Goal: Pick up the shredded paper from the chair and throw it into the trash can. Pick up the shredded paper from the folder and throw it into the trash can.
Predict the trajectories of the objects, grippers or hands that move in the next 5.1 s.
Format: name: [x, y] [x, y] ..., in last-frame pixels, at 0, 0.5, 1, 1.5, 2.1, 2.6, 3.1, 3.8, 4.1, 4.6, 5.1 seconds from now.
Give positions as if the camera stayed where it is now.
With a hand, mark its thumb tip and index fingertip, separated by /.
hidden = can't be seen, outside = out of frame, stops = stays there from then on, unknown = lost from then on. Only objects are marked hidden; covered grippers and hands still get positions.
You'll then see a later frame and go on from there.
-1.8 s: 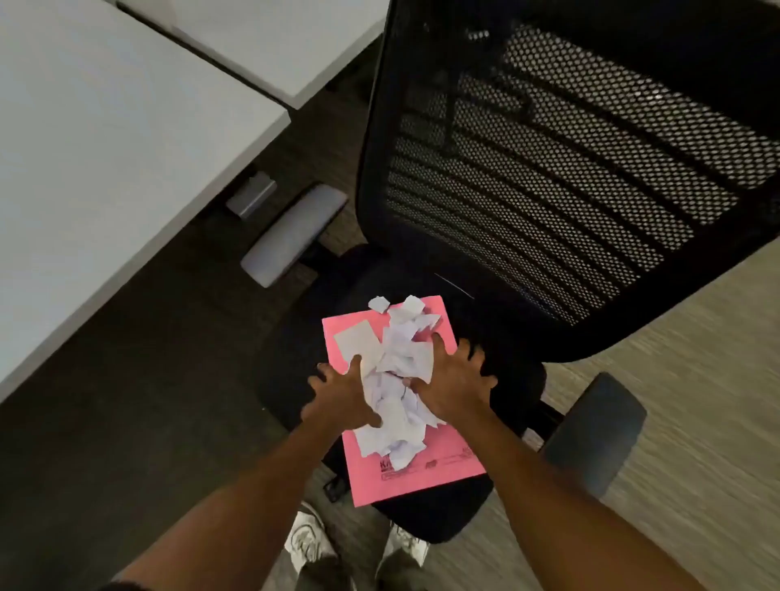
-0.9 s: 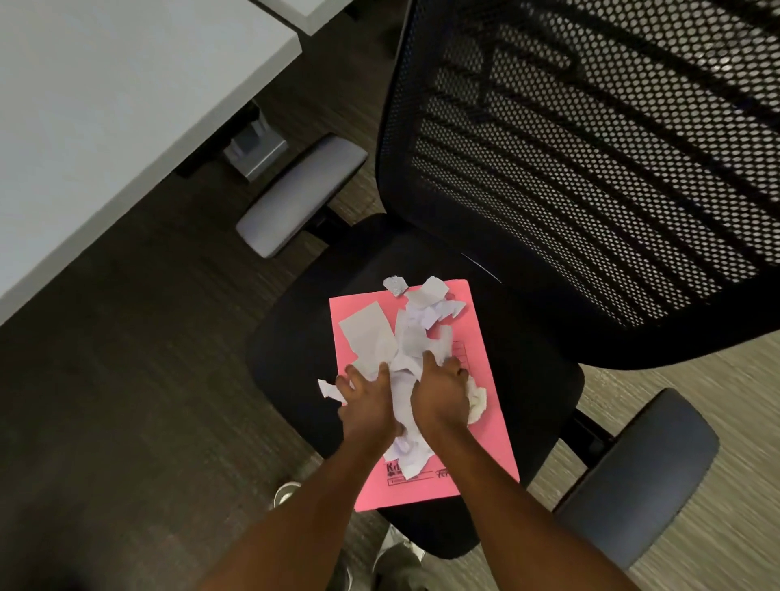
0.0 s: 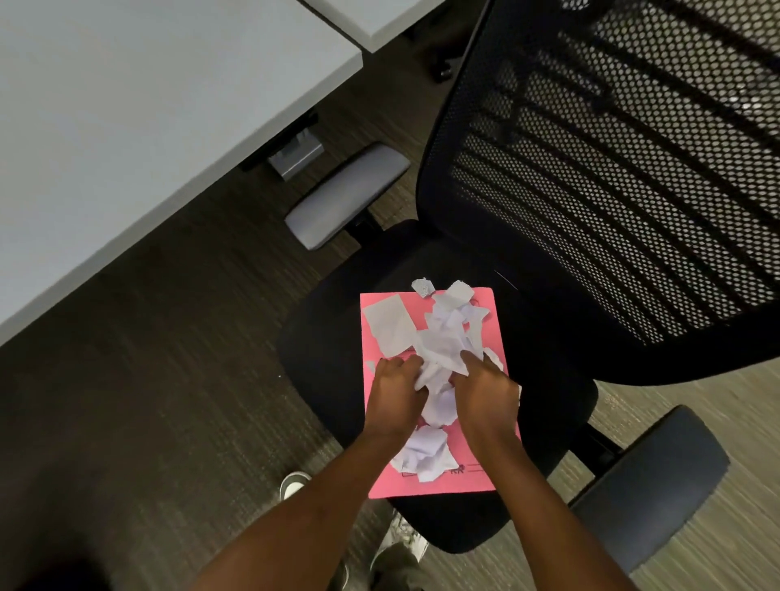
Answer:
bunch of torn white paper: [439, 361] [406, 346] [171, 426] outside outside outside outside stops
bunch of torn white paper: [456, 307] [456, 307] [456, 307] [456, 307] [456, 307] [456, 307] [456, 307] [456, 307] [456, 307] [437, 319] [443, 335]
left hand: [424, 383]/[425, 368] [396, 386]/[393, 376] [153, 485]/[140, 467] outside outside outside outside [248, 444]/[234, 369] [379, 386]/[363, 313] [421, 358]/[404, 292] [458, 368]/[435, 305]
right hand: [459, 379]/[461, 366] [425, 369]/[427, 351] [138, 470]/[133, 460] outside outside outside outside [230, 414]/[253, 365] [383, 362]/[406, 317] [431, 349]/[416, 280] [439, 329]/[438, 301]

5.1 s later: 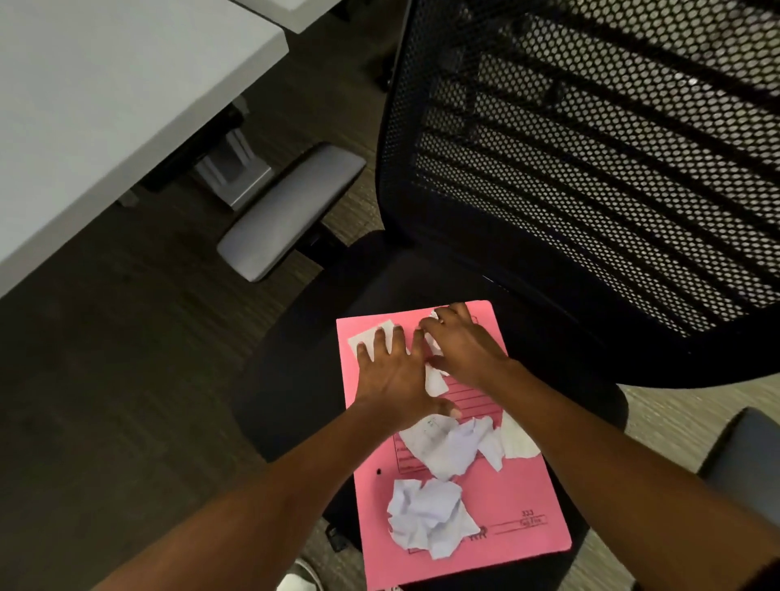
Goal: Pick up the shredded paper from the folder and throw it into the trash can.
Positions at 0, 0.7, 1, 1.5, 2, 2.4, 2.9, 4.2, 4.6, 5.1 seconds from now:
bunch of torn white paper: [434, 359] [521, 415] [518, 438] [500, 432] [489, 427] [445, 407] [77, 588] outside outside outside
left hand: [460, 400]/[419, 325] [430, 429]/[443, 370] [435, 450]/[448, 391] [467, 445]/[448, 402] [432, 428]/[438, 403] [398, 404]/[394, 379] [98, 583]/[88, 554] outside outside outside
right hand: [428, 354]/[422, 320] [504, 398]/[528, 378] [505, 446]/[523, 419] [497, 444]/[511, 425] [488, 422]/[506, 410] [444, 395]/[467, 382] [144, 526]/[152, 505] outside outside outside

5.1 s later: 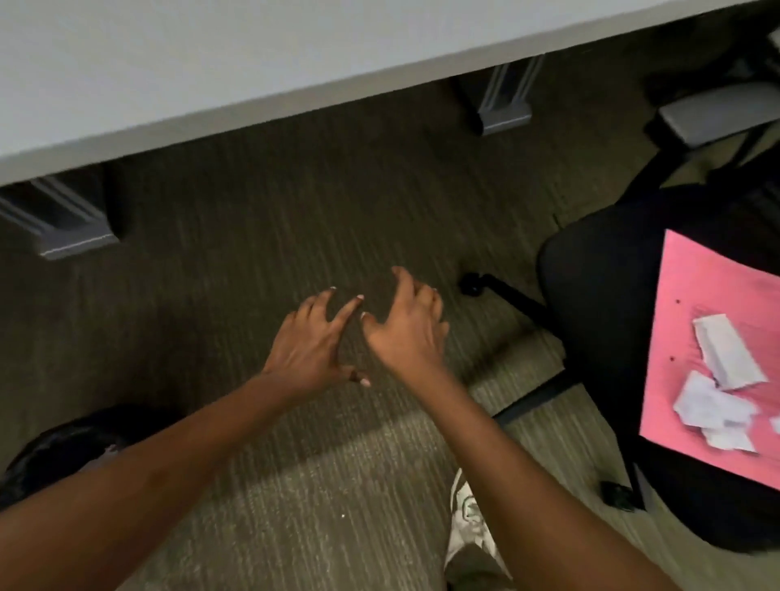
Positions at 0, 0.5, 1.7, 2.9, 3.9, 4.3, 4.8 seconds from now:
bunch of torn white paper: [715, 409] [715, 409] [735, 379] [689, 339] [129, 365] [66, 467] [81, 490]
left hand: [370, 385]/[355, 294] [675, 409]/[665, 318] [713, 393]/[730, 371] [690, 323]/[686, 312] [92, 375]/[76, 372] [35, 484]/[34, 474] [63, 511]/[47, 473]
right hand: [364, 311]/[400, 266] [687, 337]/[735, 304] [709, 422]/[732, 397] [714, 336]/[707, 331] [115, 360]/[109, 356] [37, 476]/[30, 474] [50, 521]/[49, 476]

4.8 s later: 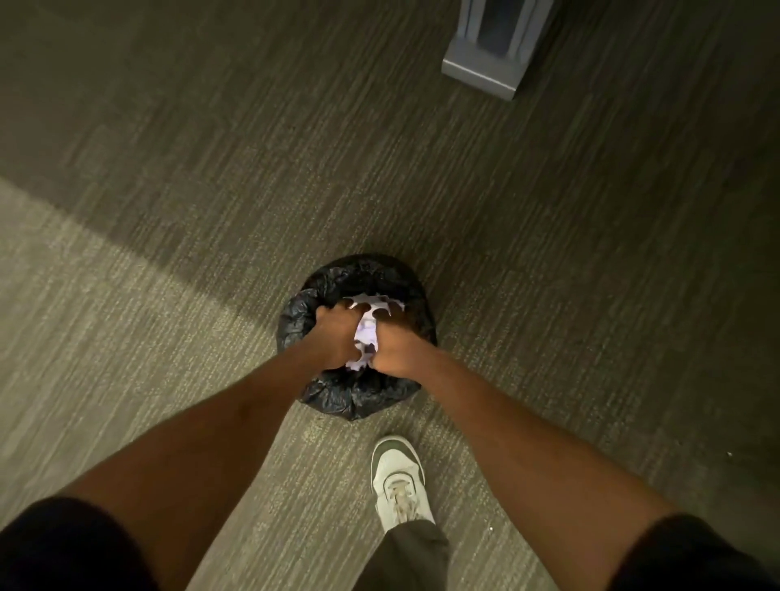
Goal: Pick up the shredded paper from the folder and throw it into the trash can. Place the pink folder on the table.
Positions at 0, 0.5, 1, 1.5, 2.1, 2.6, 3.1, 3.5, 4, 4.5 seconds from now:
bunch of torn white paper: [366, 333] [377, 308] [377, 308] hidden hidden hidden hidden hidden hidden hidden
left hand: [360, 352]/[364, 303] [502, 360]/[495, 303] outside outside outside outside unknown
right hand: [357, 359]/[368, 311] [509, 352]/[524, 303] outside outside outside outside unknown

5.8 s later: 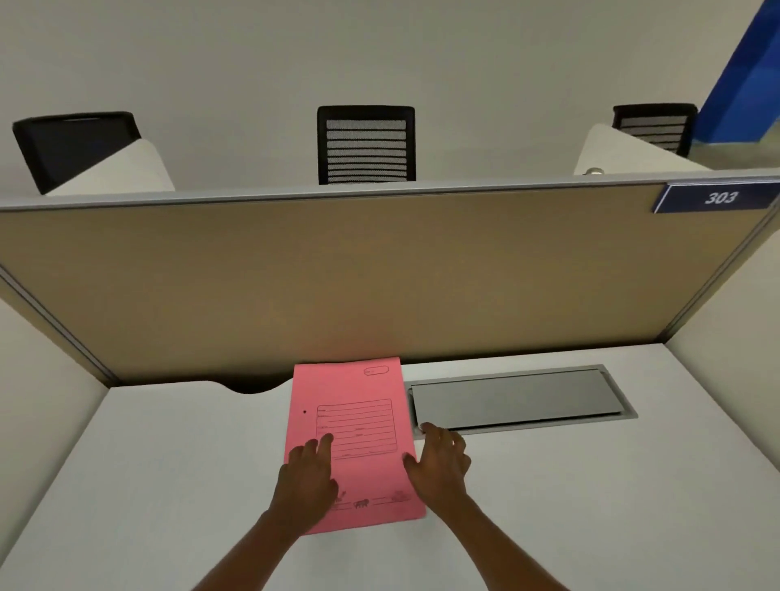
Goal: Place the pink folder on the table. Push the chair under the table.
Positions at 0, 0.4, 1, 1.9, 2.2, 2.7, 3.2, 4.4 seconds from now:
pink folder: [351, 439] [390, 541] stops
left hand: [333, 477]/[328, 436] outside/[408, 564] unknown
right hand: [405, 452]/[423, 425] outside/[550, 586] unknown

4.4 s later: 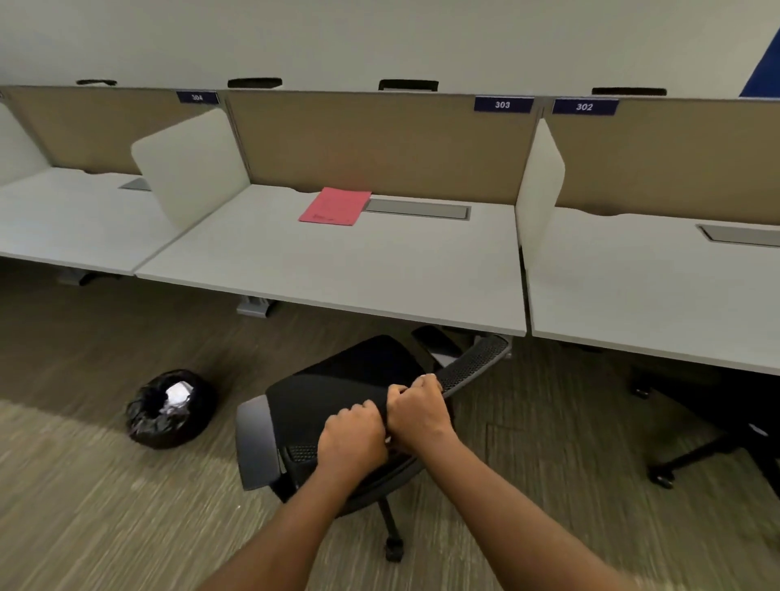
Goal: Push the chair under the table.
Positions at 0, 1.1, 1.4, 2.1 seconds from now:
black mesh-back office chair: [372, 426] [288, 308] [286, 298] [282, 289]
left hand: [386, 437]/[373, 424] [259, 291]/[272, 285] [255, 281]/[266, 278] [258, 278]/[268, 272]
right hand: [400, 431]/[415, 413] [311, 305]/[311, 283] [305, 297]/[305, 277] [298, 287]/[308, 271]

